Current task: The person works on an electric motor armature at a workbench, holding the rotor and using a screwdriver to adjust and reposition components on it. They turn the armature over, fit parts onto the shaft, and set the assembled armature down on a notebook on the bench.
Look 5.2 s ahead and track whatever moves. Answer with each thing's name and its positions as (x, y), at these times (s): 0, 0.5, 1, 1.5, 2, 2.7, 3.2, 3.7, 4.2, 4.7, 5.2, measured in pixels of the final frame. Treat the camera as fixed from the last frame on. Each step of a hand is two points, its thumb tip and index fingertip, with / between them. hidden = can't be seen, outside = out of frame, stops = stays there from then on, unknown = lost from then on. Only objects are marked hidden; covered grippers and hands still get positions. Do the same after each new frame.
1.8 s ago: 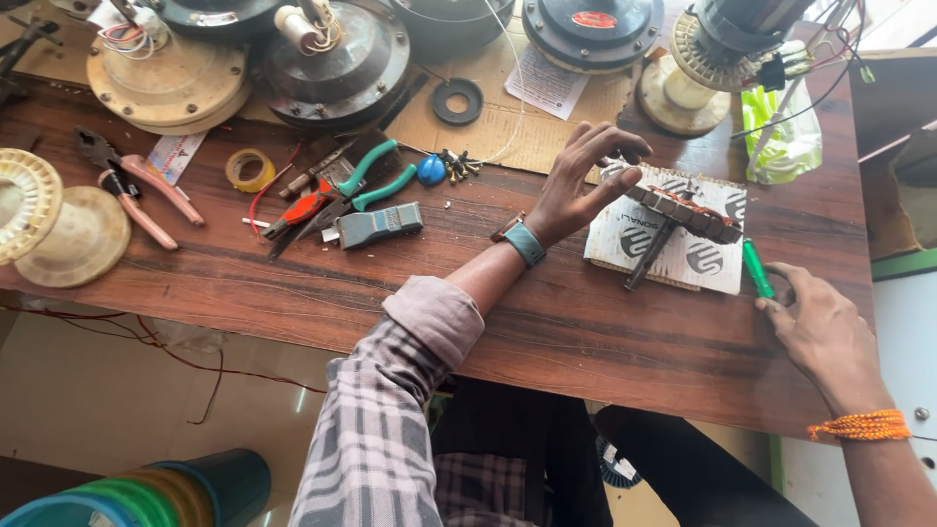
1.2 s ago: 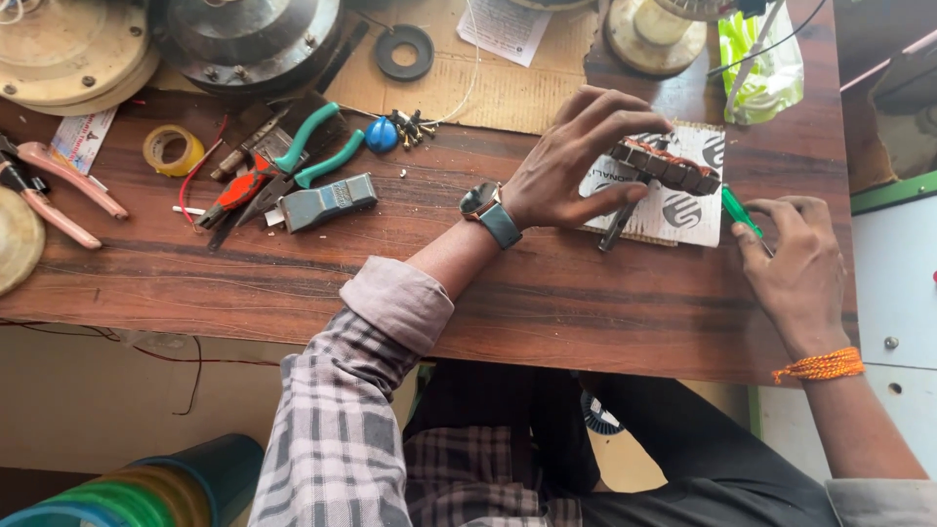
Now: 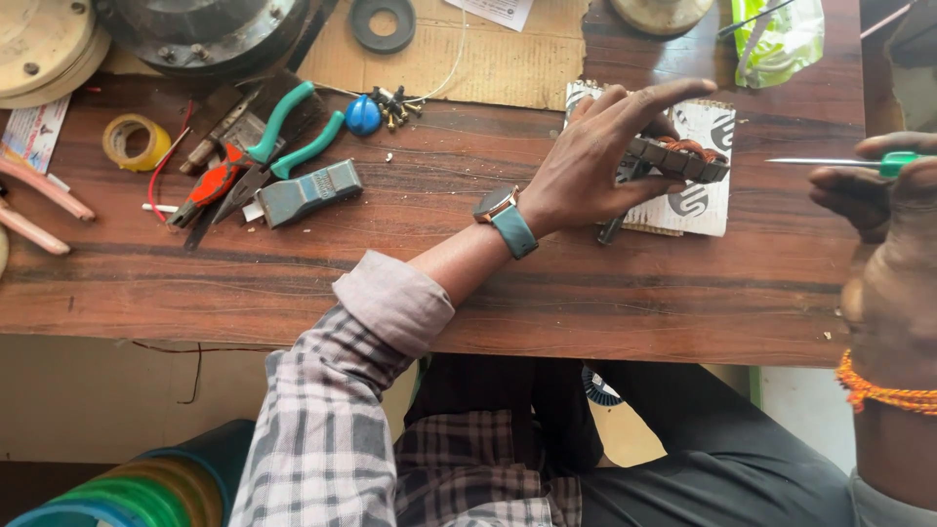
green-handled screwdriver: (887, 165) (808, 186) (818, 166) (800, 157) (789, 123) (767, 198) stops
left hand: (679, 192)/(696, 83) (683, 203)/(705, 109) (687, 200)/(718, 144) (688, 197)/(708, 140) (688, 194)/(705, 136) (469, 14)/outside (466, 16)/outside (465, 13)/outside (468, 9)/outside (580, 45)/outside (582, 52)/outside
right hand: (917, 175)/(893, 157) (775, 186)/(815, 161) (789, 164)/(792, 145) (731, 162)/(768, 136) (722, 125)/(757, 99) (771, 207)/(785, 215) (834, 163)/(822, 181) (827, 152)/(812, 174) (838, 145)/(816, 172) (818, 152)/(797, 179) (830, 159)/(809, 181)

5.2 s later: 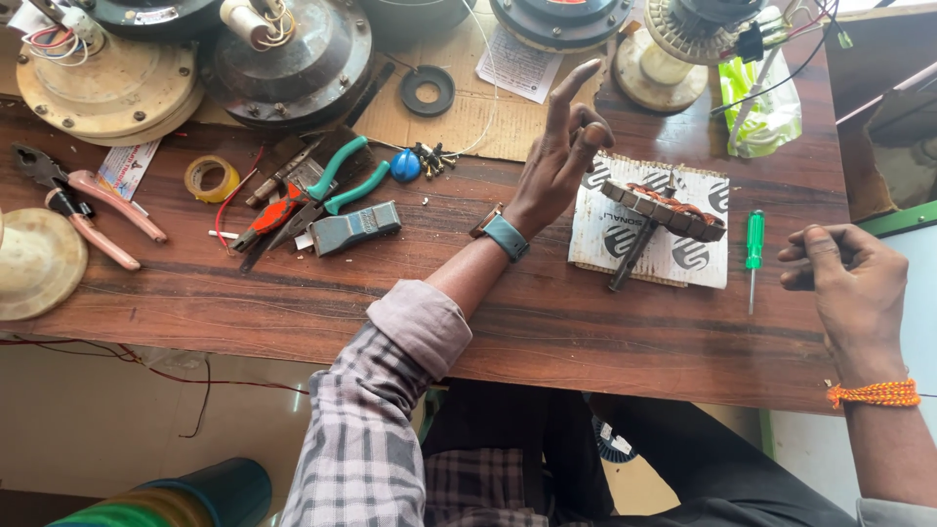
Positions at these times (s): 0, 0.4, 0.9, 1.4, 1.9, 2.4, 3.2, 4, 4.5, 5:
left hand: (598, 130)/(584, 62) (613, 152)/(614, 139) (605, 161)/(602, 154) (577, 127)/(571, 125) (571, 172)/(591, 146) (569, 169)/(574, 155) (578, 186)/(596, 160) (578, 166)/(585, 157) (586, 147)/(590, 133) (548, 133)/(558, 113)
right hand: (813, 227)/(797, 245) (808, 232)/(794, 245) (826, 245)/(811, 258) (817, 259)/(807, 269) (822, 259)/(811, 270) (824, 260)/(812, 267) (820, 267)/(811, 278) (688, 287)/(712, 239) (693, 286)/(711, 245) (782, 251)/(781, 213)

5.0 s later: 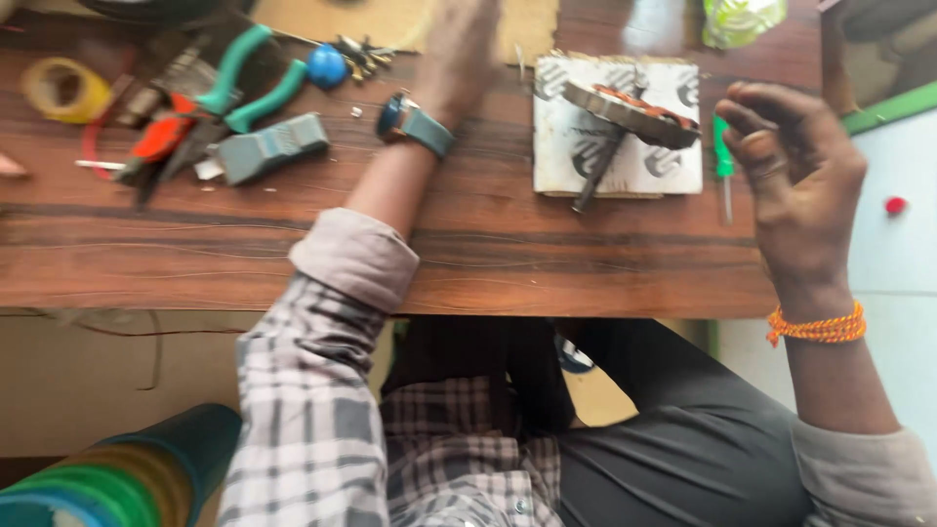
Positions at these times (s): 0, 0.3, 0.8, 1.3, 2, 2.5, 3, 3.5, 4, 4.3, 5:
motor armature with copper windings and shaft: (630, 116) (630, 116) (621, 112) (618, 114) (626, 117) (626, 115) (632, 119) (649, 121) (656, 132) (660, 138) (654, 120)
left hand: (497, 15)/outside (586, 144)/(662, 99) (607, 161)/(646, 162) (606, 172)/(626, 147) (607, 158)/(615, 147) (607, 153)/(604, 147) (621, 158)/(616, 147) (632, 161)/(614, 149) (621, 171)/(625, 151) (630, 169)/(627, 156) (640, 153)/(627, 140)
right hand: (749, 138)/(751, 96) (735, 127)/(739, 96) (670, 192)/(656, 178) (621, 179)/(604, 153) (642, 181)/(632, 175) (640, 185)/(643, 169) (656, 188)/(656, 170) (680, 180)/(689, 175) (713, 192)/(714, 183) (708, 181)/(708, 173) (706, 142)/(720, 134)

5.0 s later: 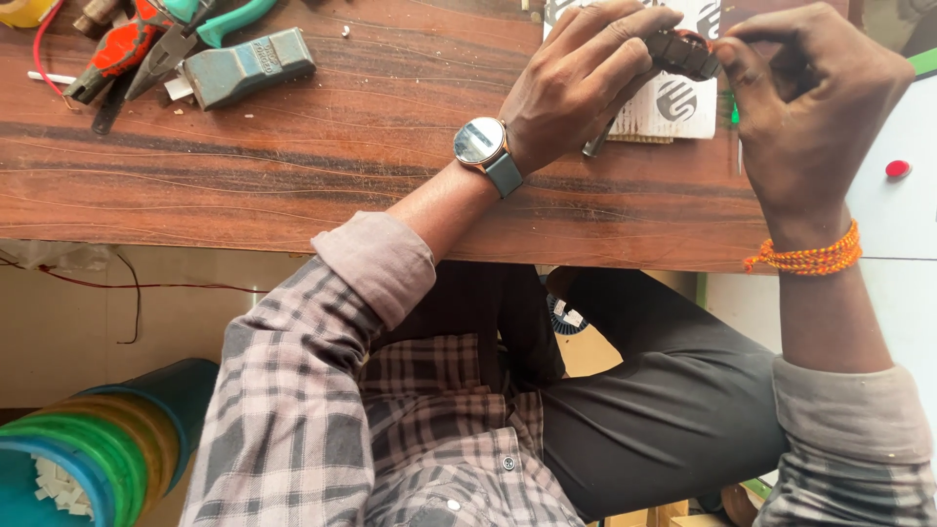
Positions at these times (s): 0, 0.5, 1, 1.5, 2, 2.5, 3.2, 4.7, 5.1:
motor armature with copper windings and shaft: (668, 48) (659, 44) outside outside (647, 35) (645, 48) (641, 30) (645, 29) (648, 36)
left hand: (653, 78)/(640, 62) (652, 66)/(696, 37) outside outside (648, 57)/outside (639, 59)/outside (643, 55)/outside (613, 36)/outside (609, 5)/outside
right hand: (728, 59)/(744, 51) (693, 150)/(695, 144) (801, 79)/(794, 95) (853, 34)/(832, 43) (662, 83)/outside (722, 72)/outside (661, 87)/outside (717, 114)/outside (710, 127)/outside

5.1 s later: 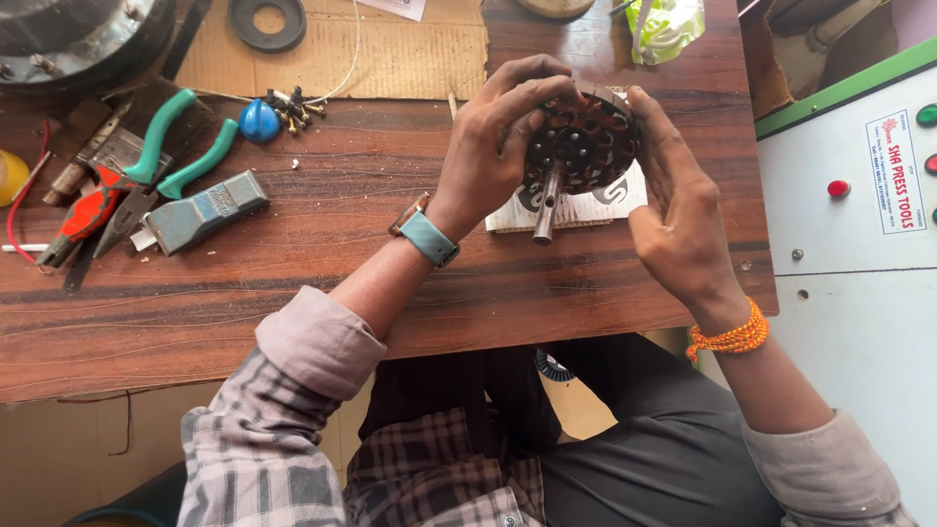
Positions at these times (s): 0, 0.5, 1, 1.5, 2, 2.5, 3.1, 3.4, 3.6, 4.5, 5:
motor armature with copper windings and shaft: (577, 139) (569, 139) (571, 138) (581, 142) (585, 169) (576, 162) (579, 162) (580, 166) (578, 168) (578, 162) (581, 161)
green-handled screwdriver: (668, 174) (668, 174) (668, 174) (668, 174) (668, 171) (772, 141) (738, 165) (676, 183) (696, 169) (687, 167) (676, 142)
left hand: (540, 113)/(574, 86) (561, 126)/(561, 61) (583, 136)/(582, 103) (592, 162)/(583, 114) (588, 200)/(592, 71) (585, 176)/(608, 121) (584, 197)/(604, 101) (583, 192)/(621, 129) (581, 188)/(617, 146) (580, 185)/(612, 141) (581, 186)/(612, 136)
right hand: (648, 211)/(641, 90) (652, 212)/(626, 95) (641, 207)/(609, 92) (626, 200)/(631, 102) (660, 184)/(680, 134) (754, 133)/(763, 137) (719, 168)/(734, 135) (654, 183)/(666, 155) (670, 175)/(684, 140) (641, 179)/(648, 148) (627, 148)/(638, 121)

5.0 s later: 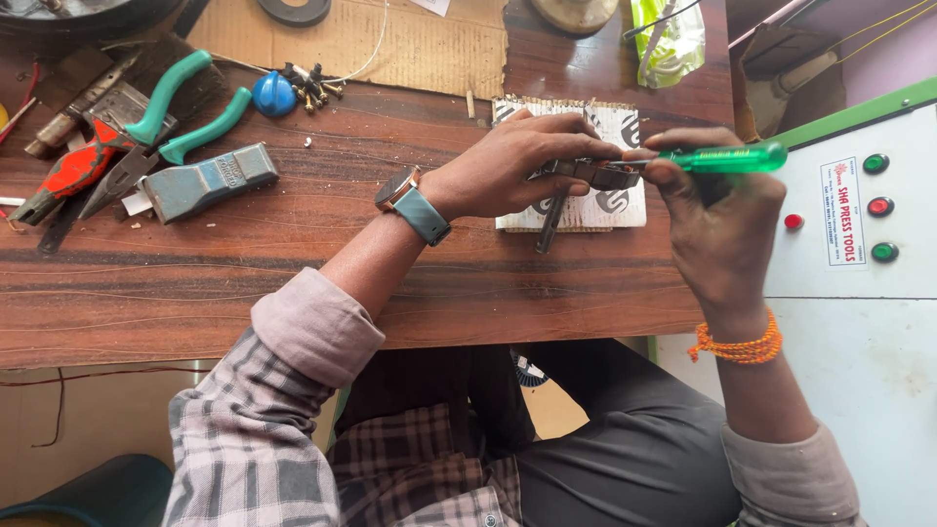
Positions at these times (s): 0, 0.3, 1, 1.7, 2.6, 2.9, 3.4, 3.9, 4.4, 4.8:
motor armature with copper windings and shaft: (589, 171) (590, 170) (573, 172) (577, 169) (576, 160) (578, 162) (571, 164) (577, 165) stops
green-handled screwdriver: (691, 161) (690, 171) (724, 188) (672, 229) (750, 198) (711, 196) (671, 177) (747, 167) (747, 197) (705, 208)
left hand: (587, 195)/(620, 151) (586, 193)/(620, 146) (565, 200)/(603, 149) (573, 219)/(606, 153) (577, 200)/(603, 135) (574, 178)/(597, 138) (578, 191)/(595, 154) (569, 203)/(608, 144) (575, 218)/(606, 161) (578, 228)/(606, 163)
right hand: (645, 162)/(653, 139) (656, 164)/(650, 148) (694, 179)/(682, 165) (635, 212)/(640, 200) (712, 184)/(725, 170) (669, 185)/(690, 166) (625, 168)/(636, 153) (699, 150)/(695, 145) (708, 182)/(704, 176) (665, 194)/(669, 180)

